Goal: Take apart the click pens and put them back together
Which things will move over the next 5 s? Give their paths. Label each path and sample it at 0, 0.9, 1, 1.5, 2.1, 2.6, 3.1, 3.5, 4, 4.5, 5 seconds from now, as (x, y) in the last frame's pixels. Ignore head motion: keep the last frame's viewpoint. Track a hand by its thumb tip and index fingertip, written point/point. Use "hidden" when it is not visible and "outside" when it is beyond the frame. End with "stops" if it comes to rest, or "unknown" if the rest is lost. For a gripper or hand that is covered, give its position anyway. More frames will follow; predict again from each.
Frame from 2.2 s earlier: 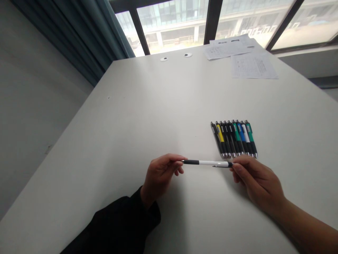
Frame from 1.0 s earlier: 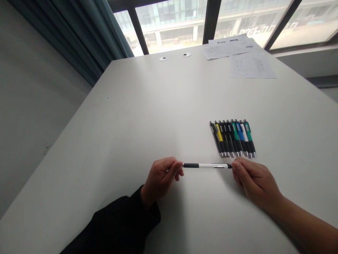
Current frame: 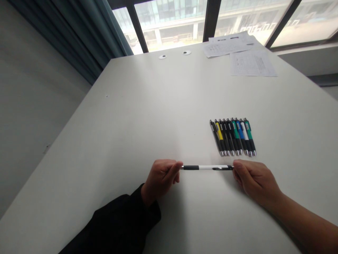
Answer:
white click pen barrel with black grip: (208, 167) (207, 167) (207, 166) (205, 160) (207, 188) (194, 177) (194, 178) (194, 172) (190, 207) (188, 188) (189, 181)
left hand: (181, 162)/(176, 183) (183, 160)/(178, 180) (183, 160)/(180, 179) (183, 160)/(184, 156) (207, 195)/(209, 191) (204, 184)/(199, 179) (202, 182)/(197, 178) (198, 180)/(191, 172) (208, 196)/(202, 200) (203, 181)/(196, 207) (207, 186)/(207, 182)
right hand: (234, 162)/(241, 184) (233, 162)/(239, 183) (233, 162)/(238, 182) (230, 166)/(231, 173) (215, 189)/(221, 198) (215, 180)/(216, 184) (217, 181)/(217, 184) (217, 178)/(214, 183) (215, 191)/(213, 195) (218, 191)/(208, 186) (214, 186)/(214, 186)

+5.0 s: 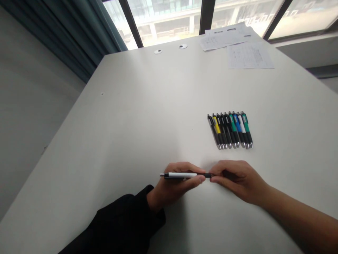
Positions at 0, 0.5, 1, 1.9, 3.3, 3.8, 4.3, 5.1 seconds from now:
white click pen barrel with black grip: (187, 175) (187, 173) (187, 174) (185, 173) (178, 164) (167, 156) (163, 155) (170, 158)
silver cone pen tip: hidden (213, 174) (212, 173) (215, 172) (210, 163) stops
thin ink refill: hidden hidden hidden hidden (205, 169) (199, 163) (195, 162) (204, 168)
small metal spring: hidden hidden hidden hidden (209, 170) (217, 165) (212, 161) (212, 160)
left hand: (205, 179)/(205, 175) (204, 181)/(205, 173) (204, 180)/(205, 173) (203, 180)/(204, 172) (193, 163)/(192, 166) (182, 154)/(179, 158) (176, 152)/(173, 155) (184, 155)/(183, 160)
right hand: (212, 179)/(212, 179) (213, 178)/(210, 173) (214, 176)/(210, 176) (218, 174)/(219, 182) (215, 177)/(208, 169) (224, 168)/(223, 170) (219, 165)/(216, 165) (220, 175)/(218, 176)

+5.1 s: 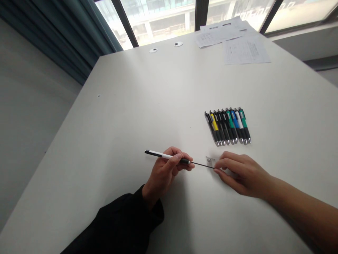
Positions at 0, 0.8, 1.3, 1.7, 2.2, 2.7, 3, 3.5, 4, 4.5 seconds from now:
white click pen barrel with black grip: (168, 157) (182, 167) (203, 166) (204, 167) (201, 166) (201, 167) (200, 168) (200, 170) (200, 170) (198, 168)
thin ink refill: (203, 165) (204, 160) (204, 160) (204, 160) (204, 160) (204, 160) (204, 160) (204, 160) (205, 165) (209, 159)
left hand: (182, 153)/(181, 158) (195, 173)/(198, 169) (195, 171)/(192, 161) (195, 172)/(196, 167) (187, 165)/(193, 163) (187, 166)/(193, 165) (187, 167)/(193, 167) (179, 165)/(173, 169) (194, 180)/(192, 170) (189, 172)/(190, 168)
right hand: (219, 171)/(217, 172) (218, 175)/(216, 170) (227, 175)/(226, 177) (227, 172)/(225, 170) (221, 176)/(221, 177) (222, 176)/(220, 175) (220, 175)/(218, 174) (224, 169)/(223, 169) (221, 168)/(220, 169) (224, 167)/(225, 170)

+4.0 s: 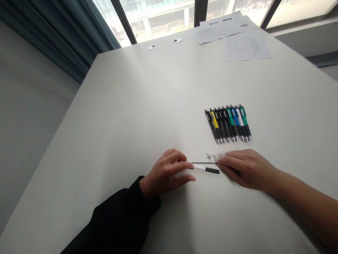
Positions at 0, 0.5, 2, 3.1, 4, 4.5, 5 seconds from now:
white click pen barrel with black grip: (200, 168) (198, 166) (202, 173) (204, 171) (204, 169) (196, 158) (193, 152)
thin ink refill: (205, 163) (209, 157) (235, 147) (224, 161) (225, 158) (215, 144) (210, 140)
left hand: (194, 178)/(192, 167) (189, 169)/(190, 165) (195, 178)/(196, 180) (198, 179)/(198, 178) (197, 175)/(199, 172) (190, 165)/(192, 162) (185, 159)/(188, 157)
right hand: (221, 166)/(220, 166) (225, 165)/(225, 168) (241, 131)/(243, 138) (224, 161)/(225, 162) (227, 159)/(228, 159) (219, 161)/(216, 157) (217, 157)/(215, 155)

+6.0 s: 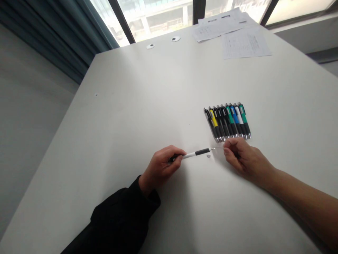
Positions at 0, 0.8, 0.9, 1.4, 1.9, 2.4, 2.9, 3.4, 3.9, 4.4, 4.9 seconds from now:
silver cone pen tip: (209, 156) (209, 156) (209, 156) (209, 156) (209, 156) (209, 156) (209, 156) (209, 156) (209, 156) (219, 152) (219, 152)
right hand: (225, 151)/(225, 149) (227, 149)/(225, 149) (226, 150)/(224, 149) (225, 151)/(223, 152) (224, 152)/(223, 154) (223, 154)/(223, 156) (223, 153)/(224, 153) (223, 154)/(221, 153) (214, 162)/(211, 150) (219, 156)/(217, 154) (221, 156)/(216, 152)

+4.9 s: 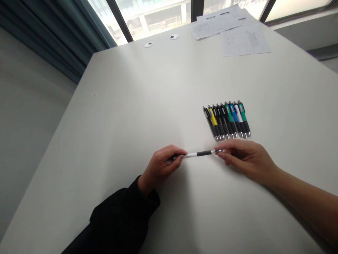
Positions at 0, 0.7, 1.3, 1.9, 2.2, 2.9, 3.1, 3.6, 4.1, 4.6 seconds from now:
white click pen barrel with black grip: (192, 155) (192, 155) (194, 157) (196, 158) (196, 158) (195, 159) stops
silver cone pen tip: (219, 151) (218, 153) (217, 153) (218, 153) (217, 153) (217, 156) (216, 158) (219, 160) stops
left hand: (182, 157)/(187, 156) (183, 157)/(187, 155) (184, 160)/(189, 157) (186, 159)/(189, 158) (187, 160)/(190, 161) (185, 157)/(188, 160) (186, 157)/(188, 165) (189, 160)/(187, 158) (190, 161)/(187, 159) (191, 163)/(186, 160)
right hand: (220, 155)/(215, 151) (219, 156)/(214, 152) (218, 156)/(213, 154) (221, 155)/(217, 152) (220, 156)/(216, 154) (224, 159)/(215, 160) (223, 161)/(215, 161) (216, 164)/(218, 161) (217, 166)/(222, 168) (216, 166)/(224, 172)

